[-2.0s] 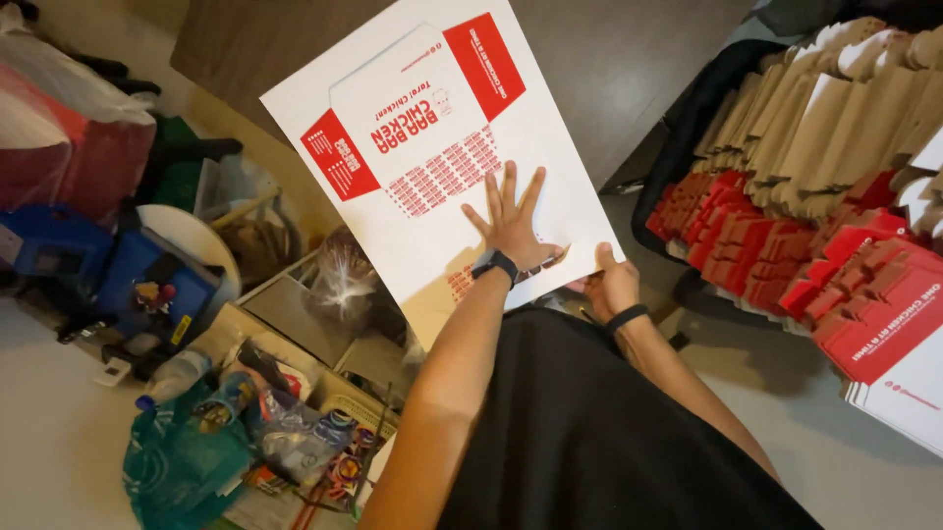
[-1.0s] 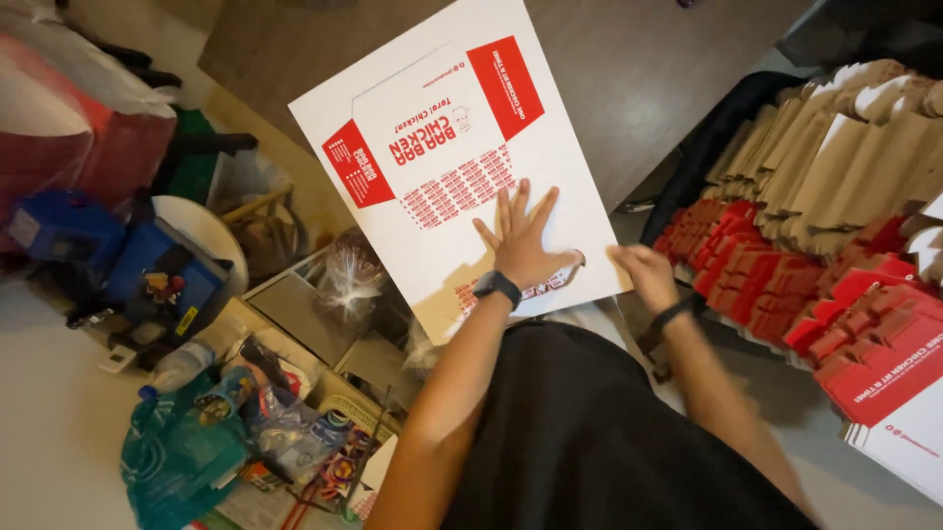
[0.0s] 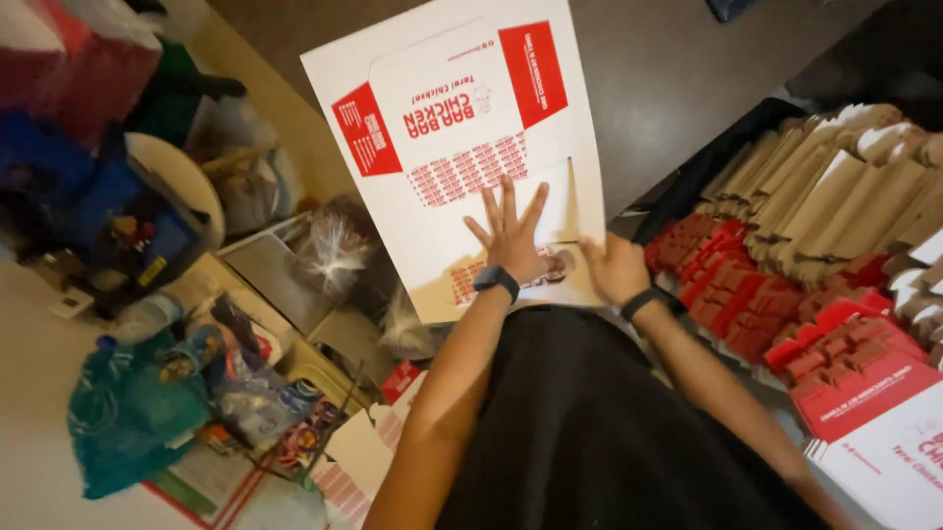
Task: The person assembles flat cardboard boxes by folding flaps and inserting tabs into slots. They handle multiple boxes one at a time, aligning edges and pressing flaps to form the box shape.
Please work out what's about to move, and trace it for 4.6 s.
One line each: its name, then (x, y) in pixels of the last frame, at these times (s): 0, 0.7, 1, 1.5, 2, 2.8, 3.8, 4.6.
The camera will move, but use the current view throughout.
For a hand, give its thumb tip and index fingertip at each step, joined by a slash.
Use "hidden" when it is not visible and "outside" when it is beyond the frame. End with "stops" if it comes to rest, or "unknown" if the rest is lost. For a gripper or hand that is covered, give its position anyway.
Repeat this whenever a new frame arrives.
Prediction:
stack of red and white printed box blanks: (469, 171) (490, 167) (498, 167) (490, 153) (475, 164) (486, 161) (481, 219) (534, 129)
stack of white cardboard offcut frames: (469, 171) (490, 167) (498, 167) (490, 153) (475, 164) (486, 161) (466, 205) (534, 129)
left hand: (559, 272)/(545, 191) (438, 257)/(421, 247) (442, 262)/(429, 261) (475, 288)/(458, 313) (476, 294)/(450, 318) (465, 299)/(470, 327) (465, 294)/(451, 289) (490, 263)/(474, 275)
right hand: (584, 234)/(594, 249) (459, 266)/(472, 275) (454, 281)/(474, 266) (456, 296)/(484, 292) (453, 316)/(479, 298) (490, 247)/(478, 228) (356, 307)/(387, 141) (492, 284)/(519, 285)

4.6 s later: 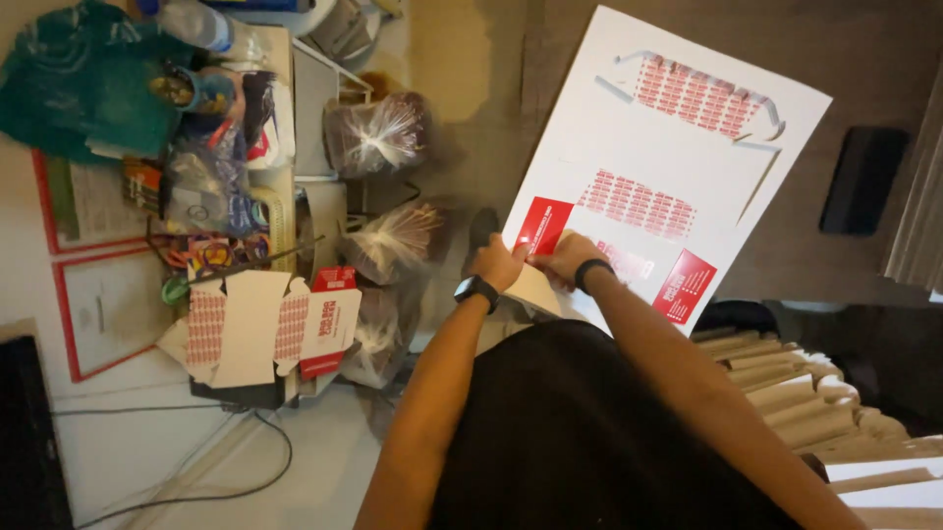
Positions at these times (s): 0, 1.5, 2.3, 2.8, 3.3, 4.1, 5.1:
stack of red and white printed box blanks: (656, 184) (592, 190) (610, 179) (608, 178) (603, 170) (612, 183) (617, 196)
stack of white cardboard offcut frames: (656, 184) (593, 189) (605, 180) (610, 186) (667, 143) (612, 184) (620, 189)
left hand: (524, 248)/(499, 247) (521, 241)/(521, 205) (614, 297)/(659, 224) (626, 283)/(666, 214) (580, 208)/(605, 181) (524, 168)/(509, 168) (537, 173)/(525, 162)
right hand: (526, 263)/(545, 280) (608, 320)/(592, 333) (642, 276)/(642, 283) (694, 253)/(659, 269) (660, 226)/(645, 226) (543, 140)/(538, 176) (531, 187)/(525, 211)

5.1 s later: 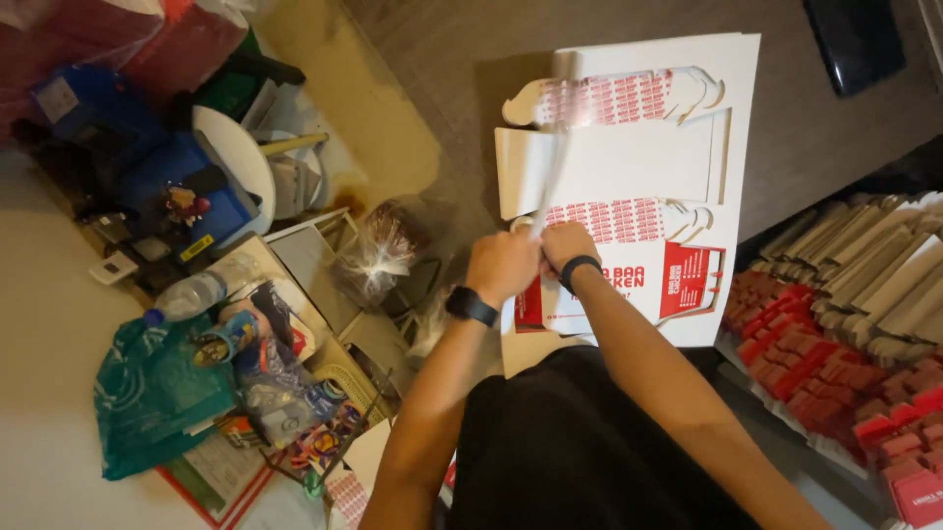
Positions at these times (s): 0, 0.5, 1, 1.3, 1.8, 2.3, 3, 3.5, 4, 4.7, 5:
stack of red and white printed box blanks: (619, 199) (613, 198) (621, 196) (603, 209) (605, 220) (664, 246) (599, 194) (577, 161) stops
stack of white cardboard offcut frames: (619, 199) (614, 199) (626, 198) (615, 216) (630, 234) (689, 268) (626, 204) (679, 179) (732, 139) outside outside
left hand: (535, 241)/(517, 235) (520, 245)/(506, 247) (543, 288)/(530, 289) (543, 279)/(528, 273) (575, 315)/(532, 298) (541, 353)/(476, 287) (518, 245)/(515, 177) (501, 222)/(520, 139) (500, 183)/(529, 127) outside outside
right hand: (536, 245)/(545, 267) (518, 274)/(552, 291) (542, 281)/(554, 291) (682, 262)/(708, 230) (702, 260)/(722, 205) (829, 283)/(856, 168) (741, 222)/(763, 152) (869, 225)/(897, 103) (921, 214)/outside outside outside

